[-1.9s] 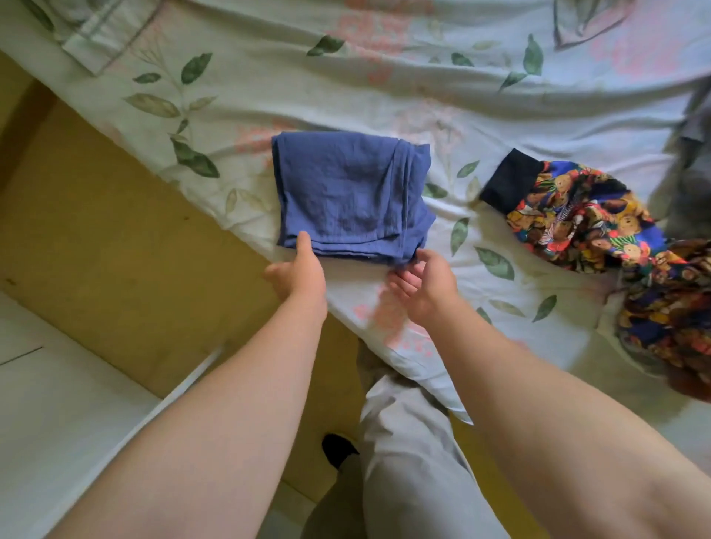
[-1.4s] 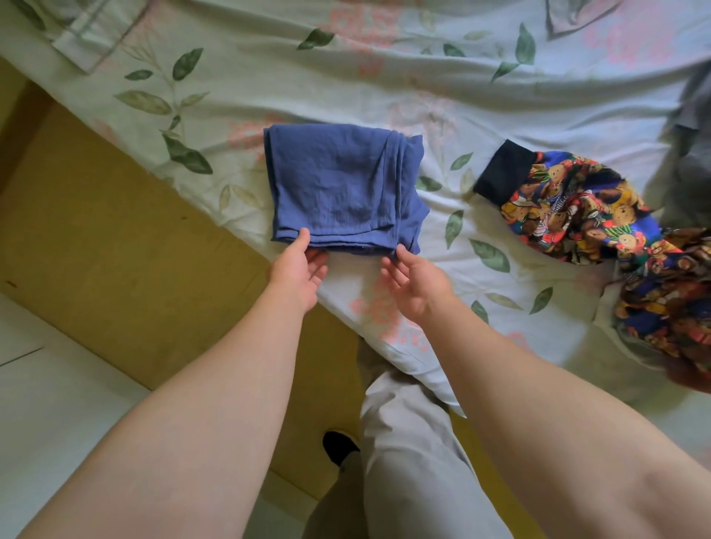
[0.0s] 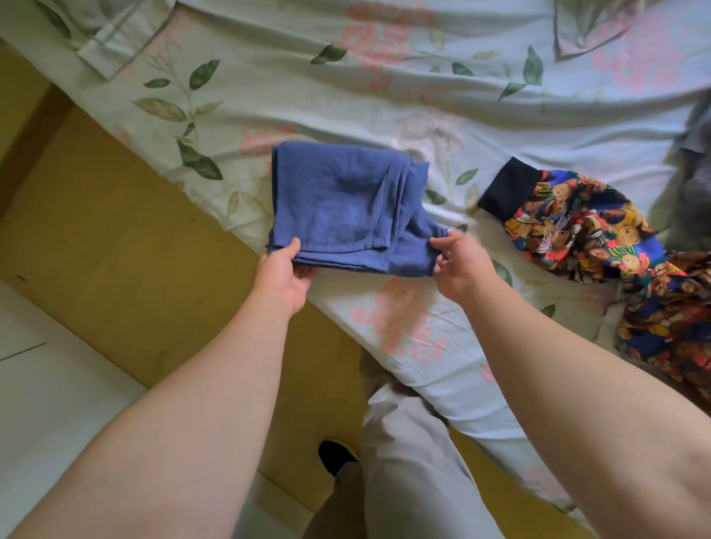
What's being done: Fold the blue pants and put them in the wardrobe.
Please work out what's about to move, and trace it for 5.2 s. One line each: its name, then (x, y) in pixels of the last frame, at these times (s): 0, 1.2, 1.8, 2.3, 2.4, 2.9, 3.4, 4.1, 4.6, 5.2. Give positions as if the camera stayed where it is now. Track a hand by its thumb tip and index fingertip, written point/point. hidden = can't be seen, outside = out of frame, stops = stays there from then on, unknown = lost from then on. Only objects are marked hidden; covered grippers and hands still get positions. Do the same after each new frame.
blue pants: (351, 208) (178, 529) outside hidden hidden hidden hidden hidden hidden hidden
left hand: (302, 242)/(295, 241) outside/(49, 469) outside unknown
right hand: (430, 247)/(431, 232) (150, 491)/(148, 468) outside unknown

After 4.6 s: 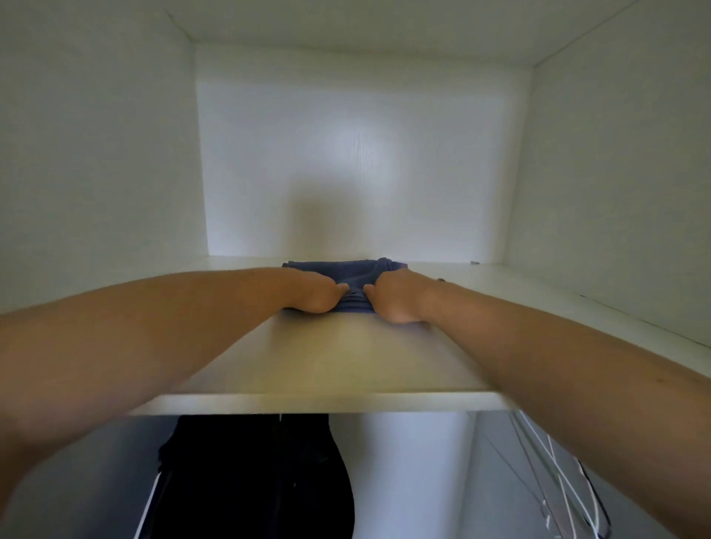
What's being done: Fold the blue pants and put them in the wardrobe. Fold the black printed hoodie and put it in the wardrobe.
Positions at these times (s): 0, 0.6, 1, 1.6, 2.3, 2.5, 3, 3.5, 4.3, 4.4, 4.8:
blue pants: (353, 282) (360, 261) (397, 264) hidden hidden hidden hidden hidden hidden hidden hidden
left hand: (345, 282)/(328, 289) (350, 260)/(338, 263) (376, 271)/(391, 265) unknown
right hand: (381, 296)/(378, 301) (374, 270)/(377, 272) (423, 234)/(431, 241) unknown

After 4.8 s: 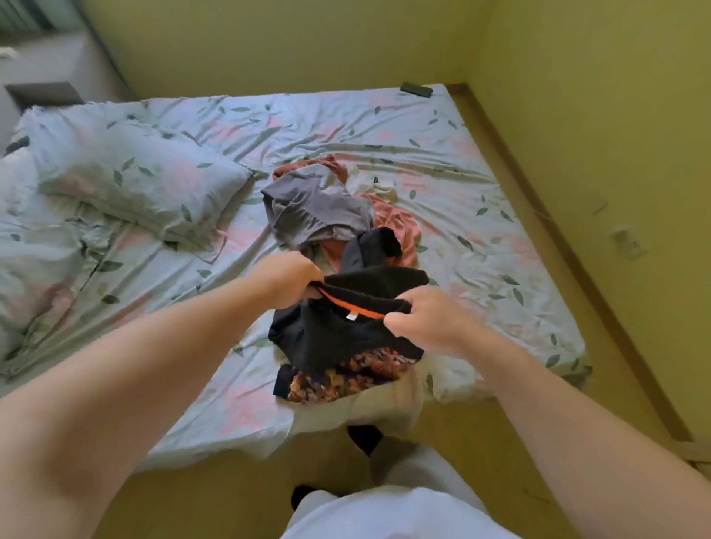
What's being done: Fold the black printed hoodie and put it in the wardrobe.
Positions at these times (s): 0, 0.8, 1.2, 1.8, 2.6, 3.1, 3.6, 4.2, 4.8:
black hoodie with teddy bear print: (344, 328) (92, 248) (13, 301) (71, 342) (5, 306) (49, 405) (90, 359) (124, 364) (125, 353)
left hand: (324, 292)/(322, 288) outside outside outside outside outside outside (39, 398)/(28, 399) (69, 426)/(68, 417)
right hand: (391, 323)/(410, 333) (121, 34)/(153, 45) outside/(61, 8) (114, 137)/(112, 141) (14, 97)/(91, 126) (1, 196)/(98, 188) (85, 238)/(121, 233) (123, 336)/(126, 334) (119, 397)/(108, 377)

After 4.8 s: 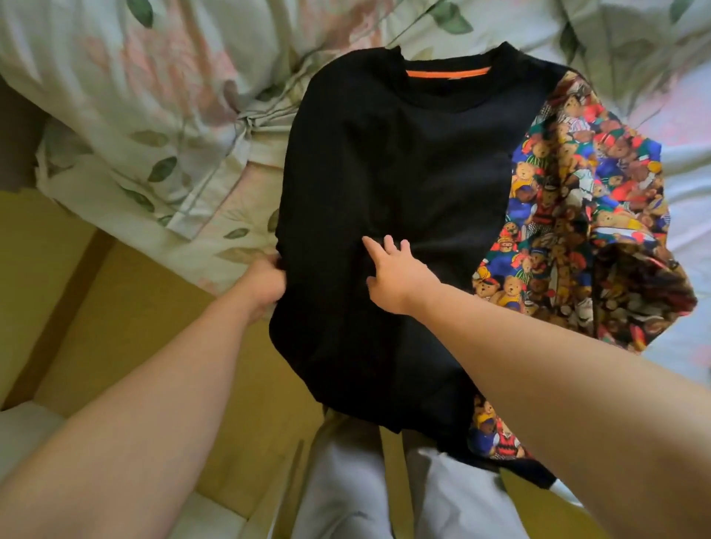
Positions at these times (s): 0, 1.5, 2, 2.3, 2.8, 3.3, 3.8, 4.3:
black hoodie with teddy bear print: (439, 244) (427, 251) (430, 267) (431, 255) (430, 259) (440, 254) (448, 240) (449, 238)
right hand: (374, 280)/(368, 235) (340, 278)/(381, 283) (448, 257)/(450, 251) (464, 223)/(463, 221) (433, 322)/(441, 319) (505, 306)/(502, 306) (526, 303)/(501, 296) (521, 354)/(515, 313)

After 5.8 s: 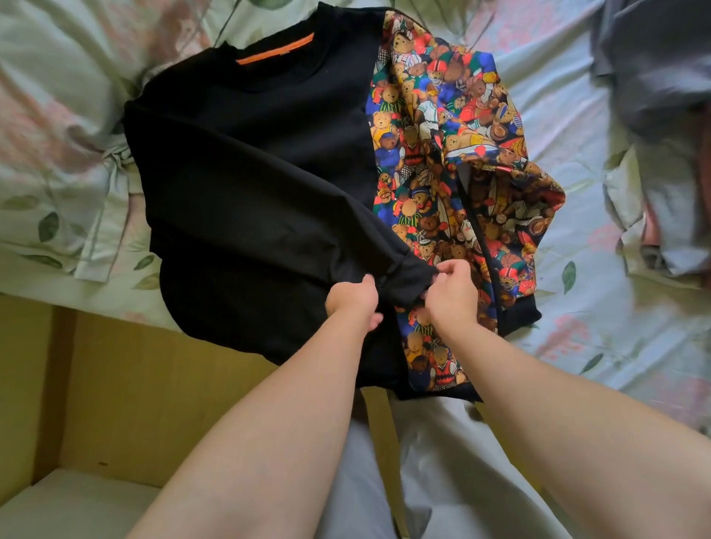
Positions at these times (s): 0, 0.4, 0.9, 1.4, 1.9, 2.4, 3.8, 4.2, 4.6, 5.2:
black hoodie with teddy bear print: (333, 206) (333, 196) (342, 194) (335, 191) (329, 195) (340, 191) (340, 220) (335, 223) stops
left hand: (365, 273)/(366, 293) (343, 225)/(316, 198) (351, 221)/(348, 184) (366, 224)/(372, 186) (304, 215)/(258, 180) (446, 147)/(430, 103) (361, 112)/(310, 95) (297, 104)/(312, 94) (209, 190)/(244, 212) (223, 222)/(219, 255)
right hand: (446, 275)/(440, 266) (427, 248)/(429, 254) (415, 246)/(418, 239) (426, 243)/(442, 221) (435, 235)/(437, 248) (501, 159)/(505, 157) (401, 210)/(376, 164) (407, 211)/(367, 177) (399, 200)/(363, 151) (316, 158)/(304, 109)

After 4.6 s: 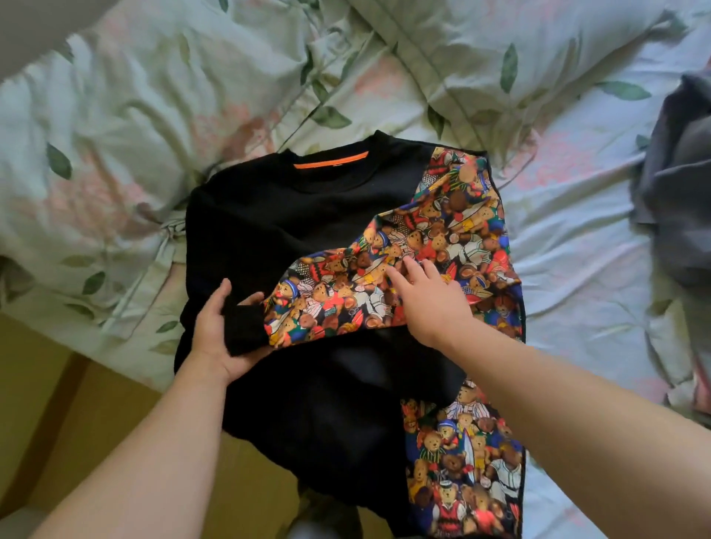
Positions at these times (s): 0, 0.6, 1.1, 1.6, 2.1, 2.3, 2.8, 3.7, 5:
black hoodie with teddy bear print: (355, 331) (352, 330) (345, 329) (346, 329) (343, 327) (341, 328) (345, 324) (341, 321) (342, 285)
left hand: (240, 280)/(267, 302) (246, 306)/(235, 338) (196, 300)/(213, 313) (233, 305)/(224, 310) (219, 292)/(212, 300) (233, 270)/(220, 275) (278, 261)/(251, 268) (219, 197)/(194, 193) (171, 151)/(175, 148)
right hand: (421, 311)/(392, 259) (346, 261)/(342, 218) (301, 273)/(337, 246) (295, 284)/(326, 243) (366, 236)/(391, 207) (406, 216)/(431, 187) (427, 204)/(461, 178) (453, 180)/(446, 145) (492, 122)/(489, 114)

